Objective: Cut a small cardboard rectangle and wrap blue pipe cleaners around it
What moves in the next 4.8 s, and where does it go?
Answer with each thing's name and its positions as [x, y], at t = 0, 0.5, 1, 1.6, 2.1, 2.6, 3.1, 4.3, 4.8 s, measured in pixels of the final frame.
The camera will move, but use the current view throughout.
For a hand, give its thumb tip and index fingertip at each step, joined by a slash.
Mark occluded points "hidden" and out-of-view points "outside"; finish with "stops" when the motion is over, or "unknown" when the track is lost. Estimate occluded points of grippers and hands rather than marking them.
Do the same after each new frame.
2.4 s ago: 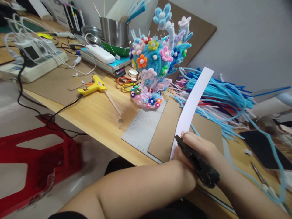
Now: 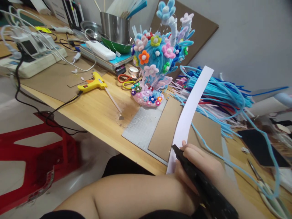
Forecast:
black utility knife: [203, 184] [288, 151] [250, 147] [253, 156] [247, 153] [248, 162] outside [289, 173] [240, 154]
long white paper strip: [186, 120] [185, 121] [191, 119] [193, 119] [193, 119] [193, 125] [246, 143] outside [283, 146]
left hand: [198, 161]/[190, 151] [209, 205]/[199, 151] [200, 167]/[193, 149] [198, 165]/[192, 149] [196, 164]/[195, 147] [184, 201]/[203, 182] outside [175, 125]/[189, 119] [169, 119]/[171, 114]
right hand: [180, 160]/[186, 167] [270, 140]/[268, 137] [251, 142]/[245, 137] [257, 140]/[258, 141] [250, 144]/[251, 142] [248, 151]/[252, 149] outside [276, 150]/[277, 155] [234, 137]/[242, 142]

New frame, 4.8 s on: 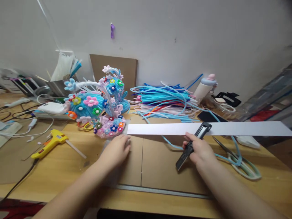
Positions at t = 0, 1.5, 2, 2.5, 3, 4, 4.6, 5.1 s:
black utility knife: [193, 145] [178, 154] [190, 150] [200, 146] [170, 142] [159, 137] stops
long white paper strip: [205, 129] [191, 124] [195, 124] [194, 131] [188, 130] [184, 132] stops
long light blue pipe cleaner: [221, 158] [221, 158] [208, 113] [215, 148] stops
left hand: [129, 145]/[132, 139] [139, 132]/[143, 128] [135, 132]/[139, 129] [136, 135]/[140, 131] [137, 135]/[141, 132] [134, 136]/[139, 132] [124, 140]/[133, 138] [135, 135]/[144, 137]
right hand: [184, 133]/[190, 134] [182, 160]/[169, 146] [192, 127]/[185, 123] [205, 139]/[196, 136] [177, 144]/[166, 136] [165, 140]/[157, 133] stops

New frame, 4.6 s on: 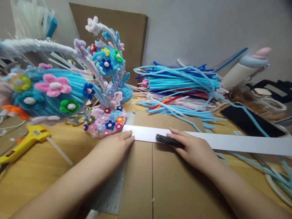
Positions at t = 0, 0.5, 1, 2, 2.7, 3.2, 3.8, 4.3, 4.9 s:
black utility knife: [171, 142] [171, 142] [238, 165] [177, 145] [177, 152] [187, 157] [200, 160] [213, 160] [216, 158]
long white paper strip: [214, 142] [217, 143] [218, 142] [216, 146] [215, 145] [217, 144] [221, 145] [227, 145] [228, 148]
left hand: [122, 144]/[136, 140] [138, 138]/[151, 140] [141, 136]/[148, 137] [147, 138]/[147, 137] [147, 138]/[148, 136] [149, 141]/[148, 137] stops
right hand: [178, 145]/[167, 134] [178, 146]/[167, 134] [204, 160]/[184, 149] [162, 146]/[155, 140] [160, 151]/[151, 146] [170, 158]/[158, 151] [182, 160]/[169, 151] [191, 159]/[178, 150] [193, 157]/[182, 148]

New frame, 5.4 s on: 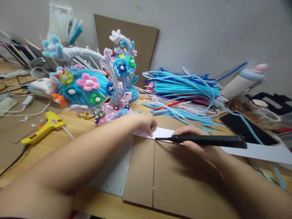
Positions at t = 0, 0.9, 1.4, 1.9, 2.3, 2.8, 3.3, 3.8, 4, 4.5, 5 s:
black utility knife: [205, 140] [179, 140] [179, 141] [186, 144] [194, 145] [204, 147] [206, 147] [214, 134] [247, 149] [180, 195] [185, 213]
long white paper strip: [224, 148] [214, 144] [214, 144] [211, 142] [215, 142] [216, 143] [217, 143] [228, 146] [212, 143] stops
left hand: [152, 137]/[151, 133] [148, 133]/[151, 132] [149, 135]/[151, 132] [151, 136]/[151, 133] [152, 136]/[151, 133] [152, 136]/[151, 133] [152, 136]/[151, 133] [153, 130]/[151, 131] [154, 121]/[155, 126] [188, 182]/[187, 170] [176, 171]/[176, 165]
right hand: [181, 141]/[176, 137] [153, 139]/[149, 135] [155, 140]/[151, 138] [162, 141]/[158, 141] [169, 143]/[165, 142] [176, 145]/[172, 143] [178, 144]/[175, 143] [211, 128]/[191, 127] [247, 140]/[215, 130] [197, 203]/[185, 179] [186, 212]/[177, 210]

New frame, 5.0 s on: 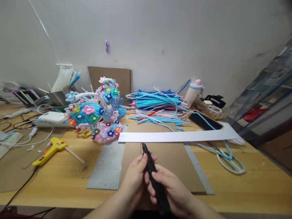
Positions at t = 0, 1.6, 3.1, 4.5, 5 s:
long white paper strip: [178, 137] [178, 137] [208, 152] hidden [225, 161]
brown cardboard sheet with cut corner: [158, 155] [158, 155] [150, 154] [178, 151] [180, 151]
left hand: [147, 154]/[151, 153] [94, 154]/[90, 149] [119, 171]/[118, 154] [139, 155]/[138, 138] [161, 165]/[148, 138]
right hand: [151, 173]/[148, 175] [157, 160]/[149, 152] [166, 126]/[164, 122] [214, 150]/[209, 134] [199, 159]/[207, 141]

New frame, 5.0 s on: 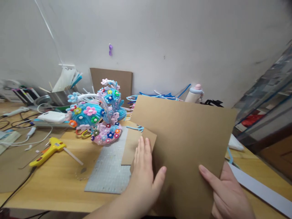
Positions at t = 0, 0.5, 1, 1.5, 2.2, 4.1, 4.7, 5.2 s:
black utility knife: hidden hidden hidden hidden hidden [115, 183] [177, 161] [170, 154]
brown cardboard sheet with cut corner: [180, 155] [183, 149] [166, 141] [168, 156] [168, 154] [163, 147] stops
left hand: [162, 169]/[148, 141] [139, 148]/[144, 142] [163, 154]/[168, 149] [142, 140]/[142, 126] [146, 149]/[153, 135] [129, 191]/[132, 171] [138, 141]/[133, 133] [145, 139]/[147, 142]
right hand: [199, 164]/[207, 146] [219, 151]/[218, 139] [182, 146]/[176, 137] [187, 147]/[180, 138] [197, 145]/[190, 135] [164, 176]/[155, 166] [176, 167]/[172, 160] [172, 153]/[169, 162]

